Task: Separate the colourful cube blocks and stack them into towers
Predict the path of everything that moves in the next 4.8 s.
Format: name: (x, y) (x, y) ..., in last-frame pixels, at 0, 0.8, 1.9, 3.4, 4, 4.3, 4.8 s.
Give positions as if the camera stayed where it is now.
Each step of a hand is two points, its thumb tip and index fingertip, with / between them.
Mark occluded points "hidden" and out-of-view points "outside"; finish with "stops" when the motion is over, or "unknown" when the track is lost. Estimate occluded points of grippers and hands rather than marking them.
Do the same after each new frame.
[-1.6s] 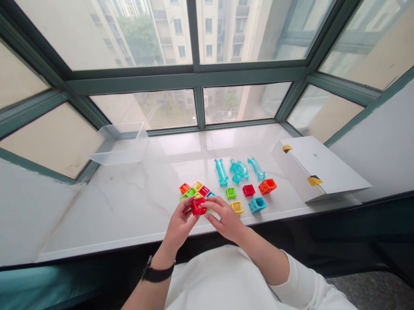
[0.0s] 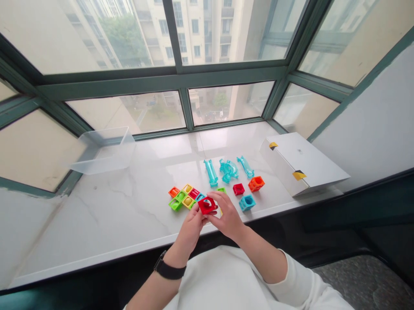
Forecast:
red cube block: (207, 205) (237, 188) (241, 185) (237, 185) stops
left hand: (207, 205)/(209, 201) (219, 198)/(220, 191) (238, 192)/(237, 183) stops
right hand: (209, 212)/(207, 195) (236, 196)/(238, 179) (242, 189)/(240, 178) (240, 188)/(238, 183) stops

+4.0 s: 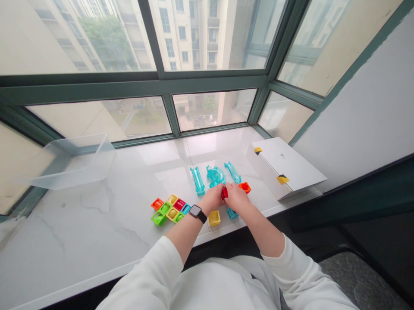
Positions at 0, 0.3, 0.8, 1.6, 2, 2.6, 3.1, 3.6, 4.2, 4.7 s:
orange cube block: (157, 204) (157, 204) (157, 204) (157, 204) (157, 204) (157, 204) (158, 206) (152, 214) (137, 225) (185, 227)
left hand: (225, 201)/(225, 193) (224, 201)/(225, 194) (224, 200)/(225, 193) (205, 219)/(203, 208) (211, 228)/(212, 213) (170, 215)/(170, 207) (154, 212)/(159, 206) (150, 220)/(152, 215) (131, 229)/(133, 226) (178, 226)/(182, 220)
right hand: (228, 196)/(226, 190) (228, 196)/(225, 191) (228, 196)/(226, 190) (227, 198)/(227, 190) (224, 195)/(224, 186) (207, 213)/(202, 213) (167, 230)/(163, 216) (170, 228)/(161, 219) (169, 231)/(162, 216) (185, 235)/(180, 221)

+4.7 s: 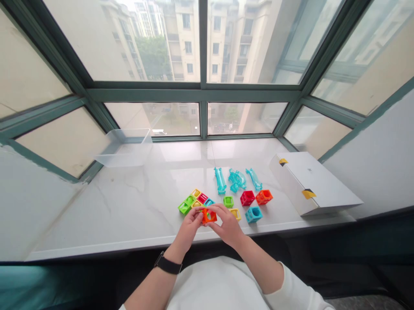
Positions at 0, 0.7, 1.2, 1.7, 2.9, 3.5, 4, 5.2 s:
orange cube block: (208, 216) (221, 211) (249, 196) (268, 190) (289, 193) (276, 189) (270, 190) (268, 191)
left hand: (203, 213)/(205, 210) (215, 209)/(215, 205) (219, 201)/(221, 194) (221, 203)/(224, 200) (245, 194)/(247, 190) (266, 199)/(263, 187) (266, 197)/(263, 190) (265, 198)/(262, 192)
right hand: (209, 222)/(206, 209) (222, 216)/(220, 201) (251, 202)/(252, 191) (269, 198)/(275, 187) (290, 196)/(293, 190) (276, 192)/(277, 185) (271, 193)/(272, 185) (270, 195)/(269, 186)

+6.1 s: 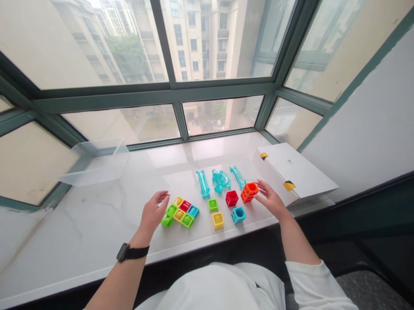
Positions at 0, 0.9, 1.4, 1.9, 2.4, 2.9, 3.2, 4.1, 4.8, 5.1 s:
green cube block: (167, 220) (165, 221) (158, 226) (160, 228) (180, 234) (197, 214) (209, 212) (225, 196) (212, 202) (212, 202)
left hand: (170, 197)/(169, 194) (169, 224)/(166, 215) (157, 226)/(157, 221) (167, 225)/(166, 215) (185, 226)/(185, 217) (192, 215)/(194, 208) (205, 210)/(208, 206) (211, 211)/(212, 198) stops
right hand: (255, 194)/(257, 181) (173, 234)/(171, 214) (176, 235)/(172, 214) (173, 235)/(170, 213) (185, 241)/(177, 225) (201, 221)/(196, 203) (216, 214)/(207, 203) (226, 201)/(226, 190) (219, 206)/(213, 197) (217, 206)/(213, 199)

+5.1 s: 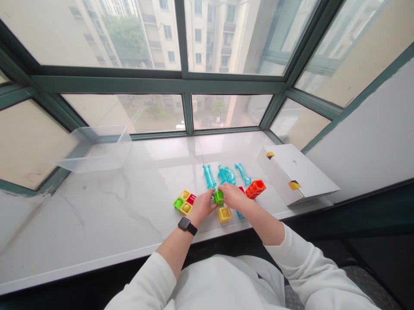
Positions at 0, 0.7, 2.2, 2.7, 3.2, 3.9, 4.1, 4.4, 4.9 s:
green cube block: (179, 203) (179, 203) (179, 203) (179, 203) (183, 202) (178, 206) (168, 213) (162, 210) (169, 209)
left hand: (217, 205)/(216, 193) (217, 205)/(216, 198) (211, 203)/(212, 195) (186, 204)/(188, 197) (185, 206)/(186, 196) (175, 215)/(176, 207) (168, 216)/(168, 211) (162, 208)/(159, 208) (174, 210)/(171, 208)
right hand: (224, 201)/(219, 193) (223, 201)/(219, 196) (223, 201)/(218, 194) (222, 203)/(216, 189) (185, 217)/(187, 201) (180, 220)/(185, 201) stops

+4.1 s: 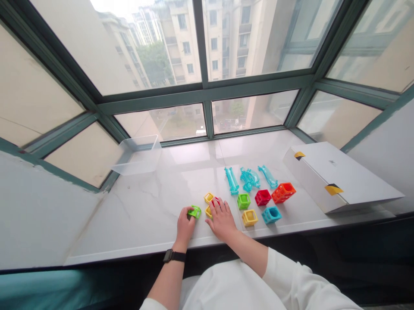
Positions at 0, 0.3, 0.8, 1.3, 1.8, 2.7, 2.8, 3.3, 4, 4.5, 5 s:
green cube block: (195, 212) (190, 208) (196, 208) (214, 213) (225, 212) (239, 211) (245, 206) (260, 191) (246, 194) stops
left hand: (194, 214)/(195, 210) (189, 207)/(187, 207) (200, 209)/(197, 207) (218, 215)/(214, 211) (223, 211)/(222, 207) (232, 206)/(231, 205) (231, 203)/(229, 200) (244, 206)/(241, 191) (244, 205)/(243, 196) stops
right hand: (206, 219)/(210, 201) (206, 219)/(210, 202) (206, 220)/(209, 200) (217, 219)/(211, 201) (231, 218)/(224, 208) (244, 218)/(238, 205) (249, 213)/(245, 200) (264, 198)/(261, 187) (251, 199)/(243, 190) stops

